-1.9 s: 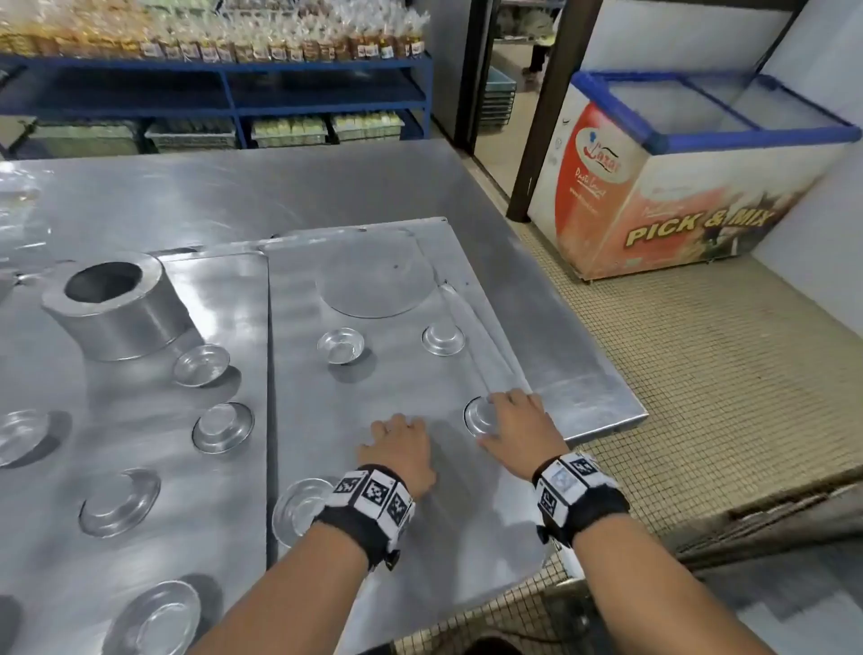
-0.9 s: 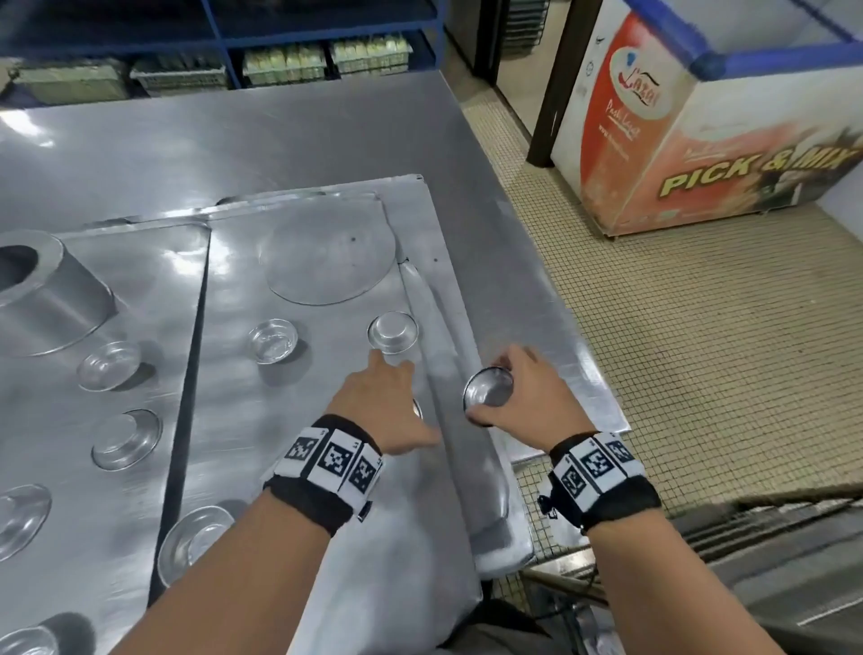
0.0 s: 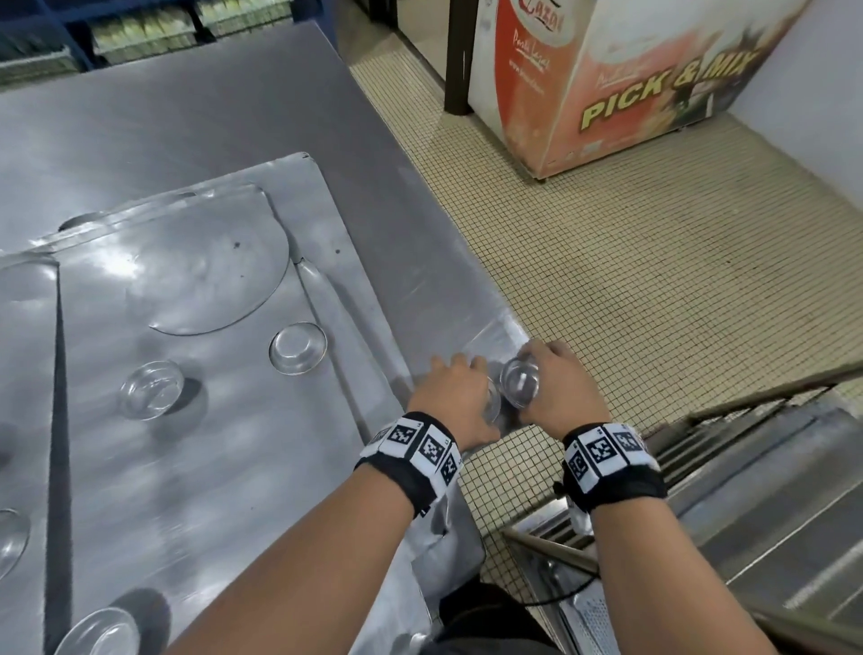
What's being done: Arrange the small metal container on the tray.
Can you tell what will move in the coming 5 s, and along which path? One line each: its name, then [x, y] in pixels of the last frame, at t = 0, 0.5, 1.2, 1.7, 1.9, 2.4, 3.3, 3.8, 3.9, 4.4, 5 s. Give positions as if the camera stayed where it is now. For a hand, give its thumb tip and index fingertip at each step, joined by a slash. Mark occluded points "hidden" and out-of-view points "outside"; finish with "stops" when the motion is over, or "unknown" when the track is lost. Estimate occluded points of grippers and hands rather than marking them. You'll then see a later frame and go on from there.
small round metal tin: [492, 398] [490, 399] hidden hidden hidden hidden [471, 405] stops
small round metal tin: [152, 389] [152, 389] [152, 389] [170, 377] [177, 377] [308, 368] [456, 335] [458, 339] [457, 339] [443, 350] [443, 350]
small round metal tin: [298, 347] [298, 347] [298, 347] [282, 350] [288, 351] [353, 353] [491, 319] [488, 327] [487, 327] [490, 330] [492, 334]
left hand: [497, 432]/[479, 383] [501, 425]/[474, 378] [244, 391]/[219, 369] [183, 398]/[155, 363] [192, 401]/[163, 364] [329, 390]/[290, 348] [474, 349]/[449, 342] [477, 360]/[445, 326] [477, 360]/[445, 325] [417, 362]/[407, 357] [93, 609]/[76, 575]
right hand: [517, 424]/[518, 362] [513, 438]/[513, 350] [309, 379]/[316, 352] [279, 377]/[286, 318] [284, 378]/[292, 321] [343, 379]/[358, 322] [480, 348]/[505, 335] [494, 350]/[493, 303] [495, 351]/[492, 304] [460, 365]/[457, 314] [153, 653]/[144, 562]

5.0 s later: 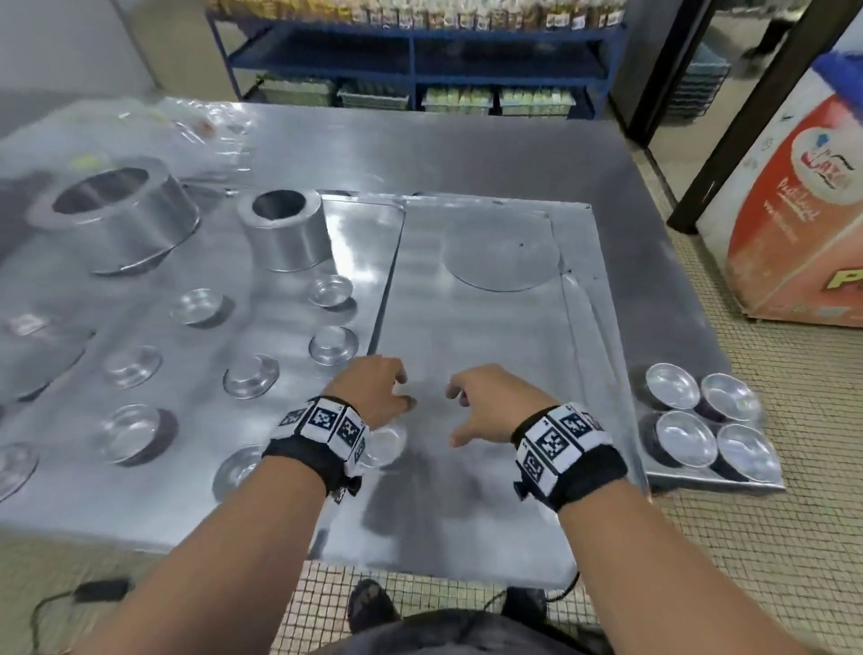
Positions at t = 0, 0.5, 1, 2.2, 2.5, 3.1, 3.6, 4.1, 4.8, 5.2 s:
small round metal tin: [239, 474] [281, 456] [323, 438] [673, 335] [679, 343] [681, 344] [662, 344] stops
small round metal tin: [383, 443] [362, 441] [395, 431] [708, 342] [708, 342] [709, 344] [710, 351] stops
small round metal tin: [251, 375] [251, 375] [251, 375] [251, 375] [251, 375] [251, 375] [251, 375] [251, 375] [262, 372] [281, 383]
small round metal tin: [333, 346] [333, 346] [333, 346] [333, 346] [333, 346] [333, 346] [333, 346] [329, 347] [323, 350] [343, 372]
left hand: [416, 401]/[402, 380] [289, 496]/[274, 441] [315, 472]/[305, 422] [696, 358]/[658, 340] [686, 357]/[669, 330] [683, 355]/[671, 327] [598, 343]/[585, 330] [370, 356]/[355, 339] [264, 388]/[246, 363] [297, 398]/[259, 368]
right hand: [448, 443]/[448, 393] [358, 484]/[363, 420] [392, 469]/[398, 410] [701, 368]/[710, 330] [707, 364]/[714, 330] [706, 366]/[716, 330] [641, 355]/[647, 328] [409, 362]/[407, 324] [312, 367]/[323, 335] [328, 392]/[337, 344]

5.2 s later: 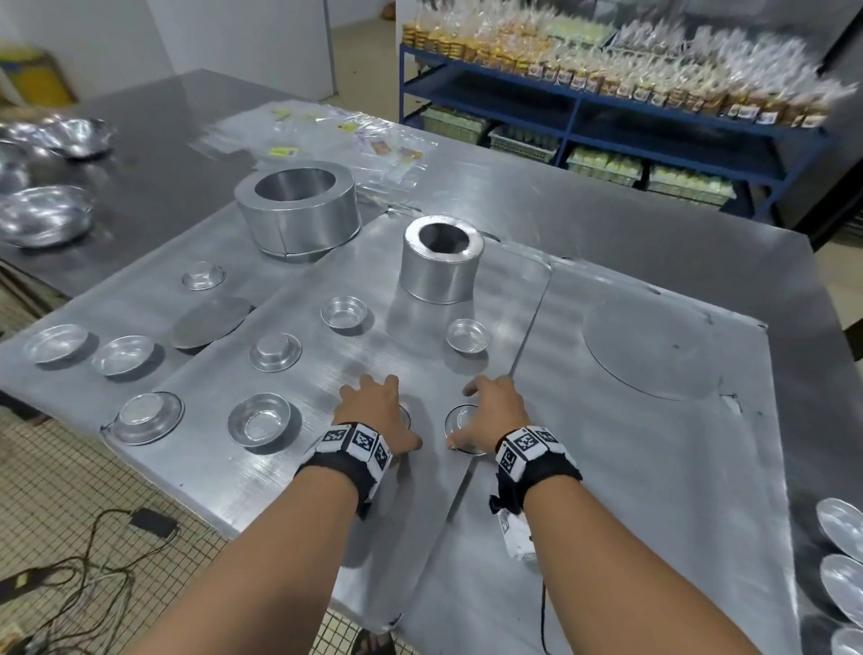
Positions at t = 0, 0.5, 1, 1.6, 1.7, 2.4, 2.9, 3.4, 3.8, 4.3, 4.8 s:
small round metal tin: [403, 417] hidden hidden [838, 471] [851, 471] [848, 481] [831, 474] stops
small round metal tin: [462, 425] [548, 456] [716, 495] outside outside outside outside outside stops
small round metal tin: [344, 312] [344, 312] [344, 312] [344, 312] [344, 312] [344, 312] [344, 312] [344, 312] [344, 312] [360, 308] [418, 329]
small round metal tin: [467, 335] [467, 335] [467, 335] [467, 335] [467, 335] [467, 335] [467, 335] [467, 335] [467, 335] [457, 332] [486, 350]
left hand: [418, 442]/[389, 396] [505, 465]/[472, 421] [661, 496]/[640, 462] outside/[824, 461] outside/[838, 451] outside/[845, 450] [828, 469]/[804, 444] [620, 423]/[605, 402] [420, 365]/[415, 350] [362, 322]/[352, 297] [423, 346]/[410, 319]
right hand: [449, 446]/[467, 397] [531, 466]/[547, 426] [710, 500]/[736, 488] outside outside outside outside [657, 454]/[665, 431] [494, 383]/[501, 368] [445, 350]/[469, 316] [474, 377]/[497, 344]

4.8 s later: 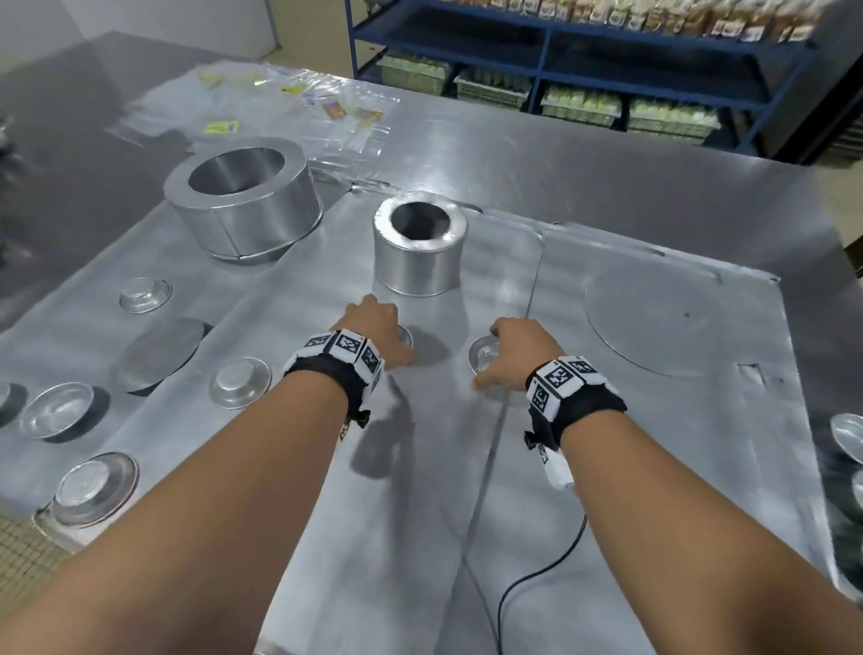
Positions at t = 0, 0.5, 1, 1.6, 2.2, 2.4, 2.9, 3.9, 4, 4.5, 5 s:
small round metal tin: [403, 338] [622, 406] [810, 430] outside outside outside [849, 389] stops
small round metal tin: [484, 354] [675, 427] [862, 448] outside outside outside outside stops
small round metal tin: [241, 473] [241, 473] hidden hidden hidden hidden hidden [232, 472] [232, 470] [174, 486] [187, 472]
small round metal tin: [240, 381] [240, 381] [240, 381] [240, 381] [240, 381] [240, 381] [240, 381] [240, 381] [240, 381] [232, 379] [253, 396]
left hand: [411, 356]/[392, 324] [645, 442]/[605, 401] [830, 456]/[787, 422] outside outside/[855, 380] outside/[856, 380] [770, 418]/[741, 389] [258, 499]/[224, 464] [256, 496]/[223, 463] [199, 510]/[166, 488] [216, 497]/[179, 475]
right hand: [474, 388]/[495, 343] [676, 475]/[691, 417] outside outside outside outside [809, 443]/[820, 407] [269, 523]/[280, 469] [274, 508]/[276, 461] [217, 415]/[238, 369] [233, 422]/[253, 376]

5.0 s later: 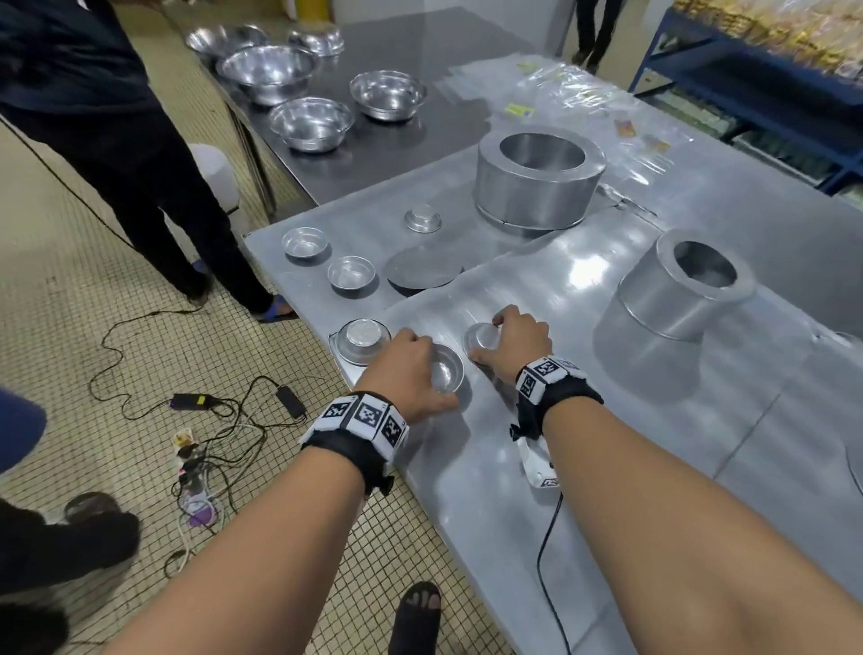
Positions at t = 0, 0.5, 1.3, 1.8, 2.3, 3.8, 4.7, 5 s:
small round metal tin: [444, 369] [521, 409] [602, 441] [831, 548] outside outside outside outside
small round metal tin: [483, 339] [561, 415] [660, 490] outside outside outside outside outside
left hand: [457, 399]/[430, 367] [535, 438]/[508, 395] [611, 477]/[582, 416] [850, 610]/[789, 500] outside outside outside [768, 430]/[735, 406]
right hand: [471, 350]/[498, 323] [541, 422]/[568, 401] [641, 497]/[666, 462] outside outside outside outside [814, 489]/[846, 464]

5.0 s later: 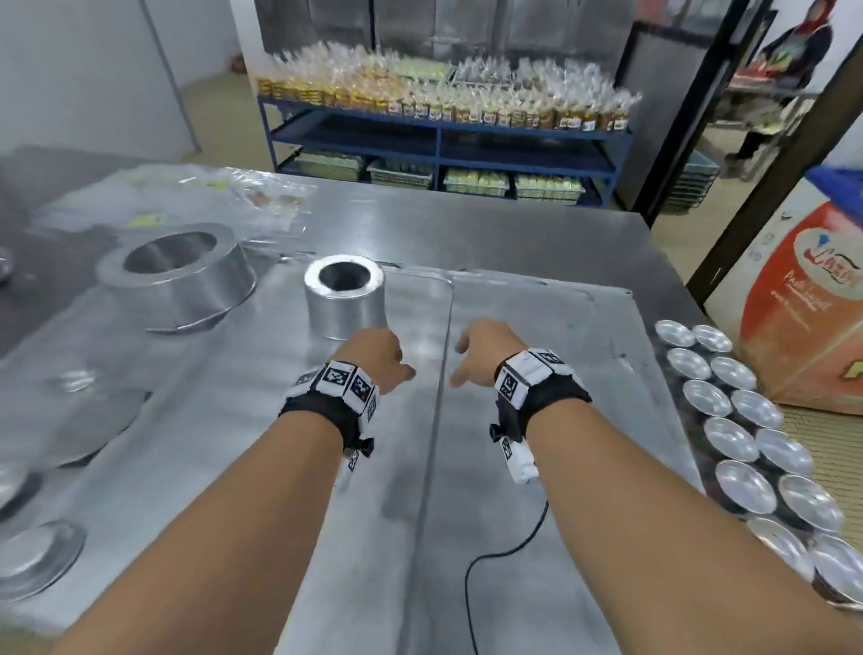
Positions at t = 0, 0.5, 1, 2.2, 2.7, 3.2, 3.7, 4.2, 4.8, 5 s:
small round metal tin: [8, 486] [8, 486] outside [205, 405] [430, 380] [563, 357] [651, 308] [667, 300] stops
small round metal tin: [34, 558] outside outside [241, 426] [485, 379] [620, 353] [698, 305] [702, 293] [699, 303] [706, 296]
left hand: [411, 368]/[393, 365] [96, 469]/[90, 454] outside [207, 434]/[189, 398] [440, 402]/[419, 373] [577, 378]/[554, 347] [659, 323]/[634, 312] [669, 309]/[650, 301] [684, 316]/[658, 298] [665, 313]/[652, 305]
right hand: [450, 385]/[461, 356] [165, 485]/[187, 439] outside/[37, 524] [249, 447]/[272, 394] [466, 399]/[491, 376] [600, 382]/[633, 372] [674, 329]/[695, 310] [682, 310]/[708, 302] [684, 318]/[699, 305] [683, 312]/[696, 301]

